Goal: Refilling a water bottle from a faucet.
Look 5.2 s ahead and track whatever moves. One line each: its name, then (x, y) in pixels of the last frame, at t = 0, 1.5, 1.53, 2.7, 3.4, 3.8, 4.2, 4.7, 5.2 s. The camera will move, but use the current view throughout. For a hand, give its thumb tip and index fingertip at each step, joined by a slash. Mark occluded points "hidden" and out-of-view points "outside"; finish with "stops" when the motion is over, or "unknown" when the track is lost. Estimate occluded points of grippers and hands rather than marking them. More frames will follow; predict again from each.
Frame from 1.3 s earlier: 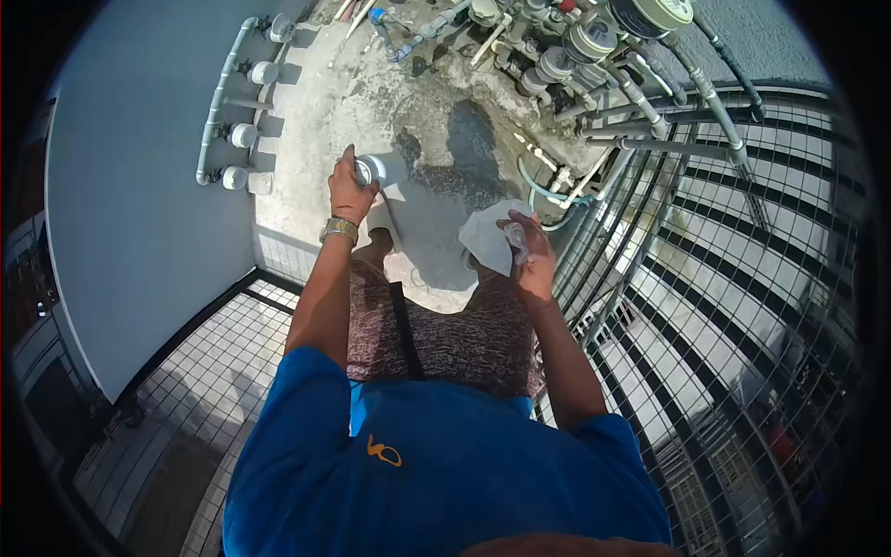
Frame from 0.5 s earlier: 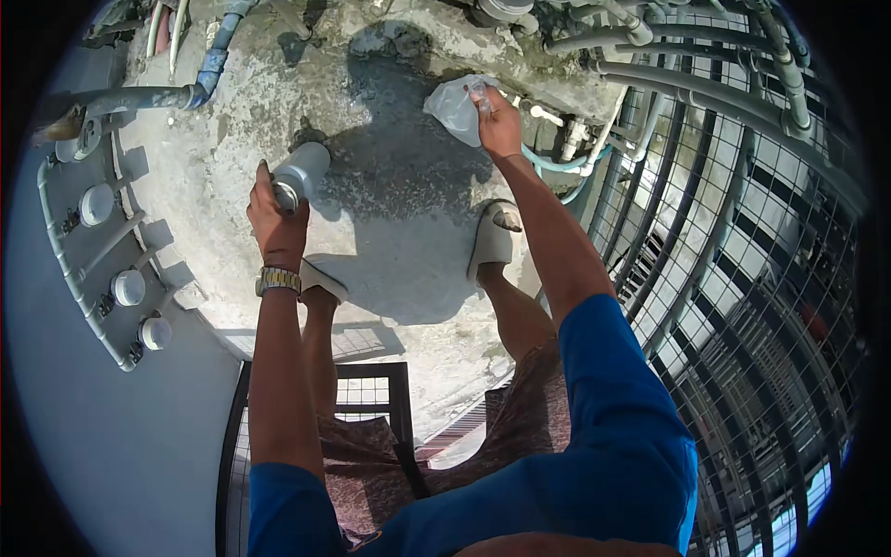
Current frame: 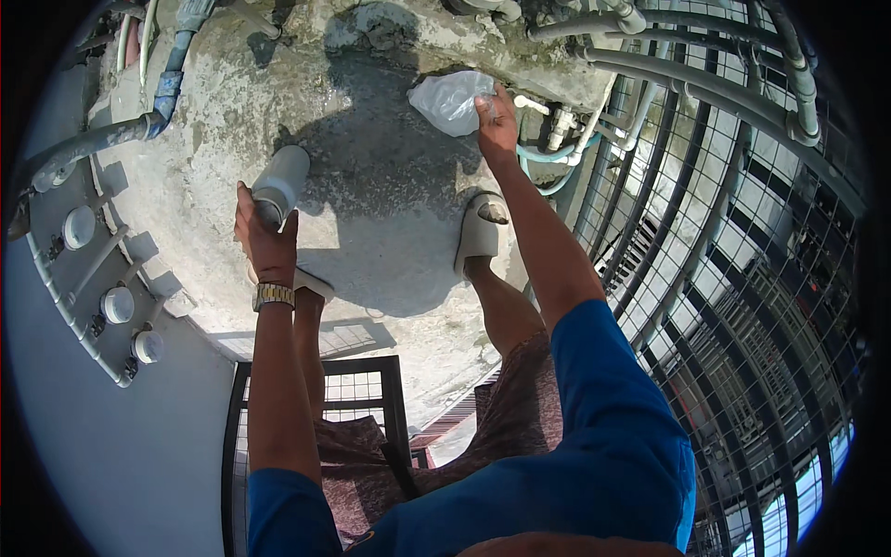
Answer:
pale blue insulated bottle: (283, 178) (208, 240) (208, 240) (269, 205) (334, 331) (348, 304) (331, 319) (330, 471) (320, 468)
grey bottle lid: (267, 209) (211, 254) (211, 254) (261, 188) (336, 359) (377, 314) (338, 351) hidden hidden
plastic bag of ice: (452, 102) (487, 100) stops
left hand: (294, 215)/(241, 182) (172, 255)/(154, 214) (167, 248)/(151, 206) (311, 220)/(244, 172) (374, 360)/(302, 245) (380, 333)/(330, 256) (351, 344)/(301, 272) (364, 474)/(243, 416) (371, 458)/(212, 417)

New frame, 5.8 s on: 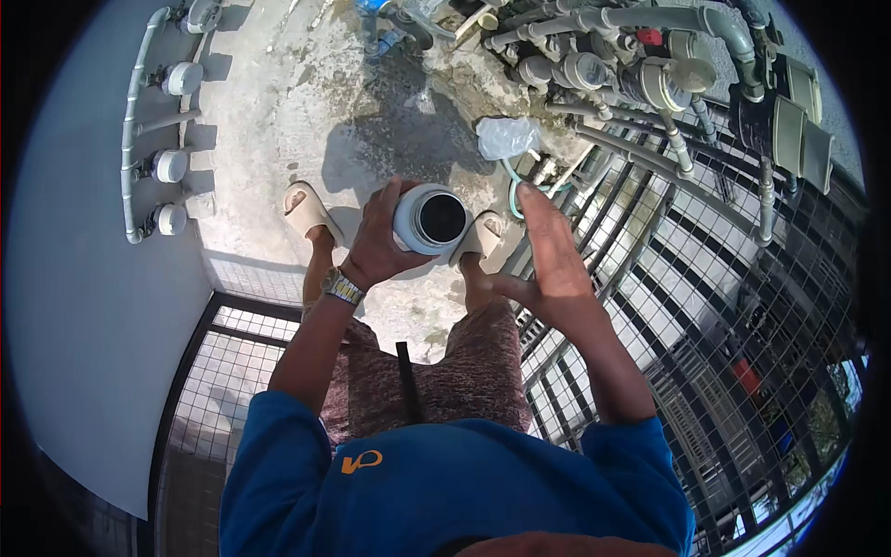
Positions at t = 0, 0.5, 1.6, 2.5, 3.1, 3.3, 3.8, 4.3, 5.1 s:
pale blue insulated bottle: (427, 219) (399, 169) (456, 131) stops
left hand: (433, 252)/(397, 174) (410, 199)/(403, 151) (374, 72)/(407, 59) (384, 35)/(417, 22) (388, 49)/(423, 43) (392, 48)/(431, 42) (423, 72)/(403, 63) (441, 68)/(433, 52) (407, 52)/(435, 50)
right hand: (489, 285)/(522, 189) (410, 197)/(424, 163) (474, 131)/(480, 114) (463, 28)/(454, 19) (392, 60)/(410, 38) (383, 64)/(385, 52) (393, 73)/(405, 51) (425, 70)/(433, 59) (404, 57)/(404, 42)

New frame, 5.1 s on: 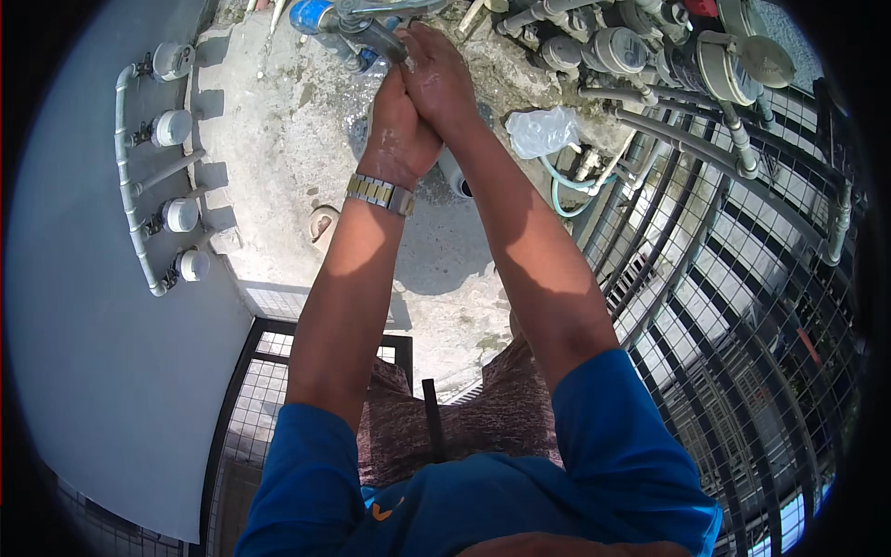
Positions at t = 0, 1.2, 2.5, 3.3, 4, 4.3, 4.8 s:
plastic bag of ice: (542, 131) (542, 131) (542, 131) (535, 130) (545, 129) (524, 141) (518, 146)
left hand: (395, 59)/(430, 50) (380, 62)/(418, 51) (478, 24)/outside (447, 185)/(408, 143) (543, 132)/(539, 111) (510, 125)/(516, 106) (516, 127)/(520, 106)
right hand: (389, 69)/(387, 49) (373, 88)/(383, 65) (395, 73)/(398, 50) (555, 130)/(569, 125) (529, 156)/(531, 151) (525, 169)/(526, 162) (531, 148)/(532, 133)

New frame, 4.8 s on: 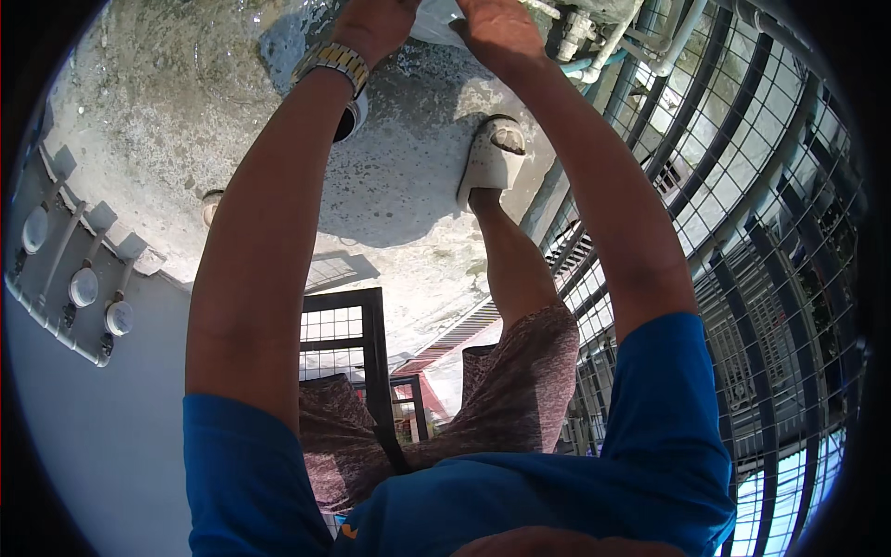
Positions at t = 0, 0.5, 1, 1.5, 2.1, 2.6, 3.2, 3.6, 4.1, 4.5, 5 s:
plastic bag of ice: (437, 21) (427, 36) (450, 33) (453, 33) (421, 33) (414, 36) (438, 31) (427, 30) (416, 32) (444, 36) (403, 39)
left hand: outside outside outside (417, 4)/outside (404, 1)/outside (397, 4)/outside (399, 9)/outside (404, 13)/outside (391, 14)/outside (393, 18)/outside (388, 21)/outside
right hand: (461, 19)/outside (442, 25)/(449, 18) (360, 141)/(349, 109) (356, 132)/(358, 113) outside (444, 15)/(439, 9) (340, 149)/(346, 121) (441, 9)/(445, 13) (435, 25)/(436, 11) (366, 138)/(365, 110) (413, 26)/(408, 15)

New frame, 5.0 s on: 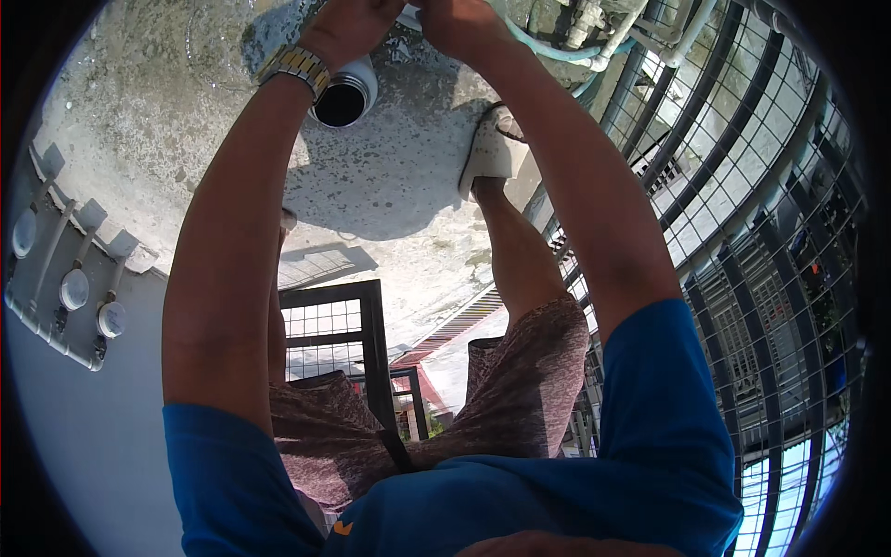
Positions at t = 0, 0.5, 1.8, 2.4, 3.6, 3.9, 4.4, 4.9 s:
plastic bag of ice: (409, 17) (406, 24) (415, 24) (411, 25) (418, 20) (430, 8) (438, 11) (425, 21)
left hand: (392, 0)/outside (386, 9)/outside outside outside (377, 5)/outside outside (375, 3)/outside (391, 3)/outside
right hand: (419, 6)/outside (424, 20)/(417, 13) outside outside (425, 18)/outside (388, 61)/(395, 18) (368, 113)/(360, 69) outside

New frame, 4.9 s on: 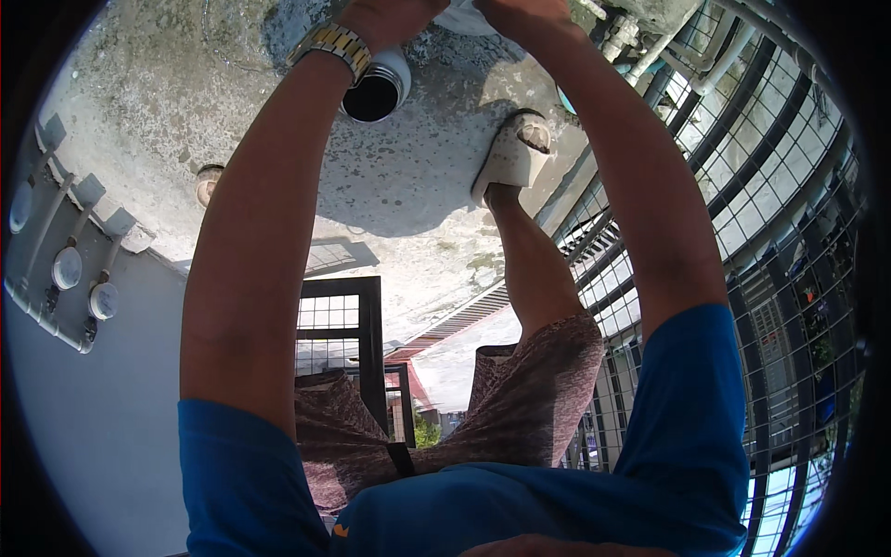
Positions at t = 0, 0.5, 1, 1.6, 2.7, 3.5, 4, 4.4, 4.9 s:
plastic bag of ice: (464, 18) (465, 21) (488, 19) (453, 24) (477, 35) (472, 52) (480, 48) (488, 37) (494, 52)
clear ice chunk: hidden hidden hidden hidden hidden hidden (497, 63) (484, 116) (414, 106)
left hand: outside (423, 0)/outside (426, 4)/outside outside (444, 14)/outside (457, 14)/outside (457, 14)/outside (450, 7)/outside (455, 13)/outside
right hand: outside (485, 56)/(480, 13) (381, 130)/(374, 95) (474, 14)/(465, 4) (469, 47)/(465, 50) (454, 33)/(436, 38) (483, 33)/(464, 25) (483, 76)/(469, 65) (401, 97)/(418, 87)

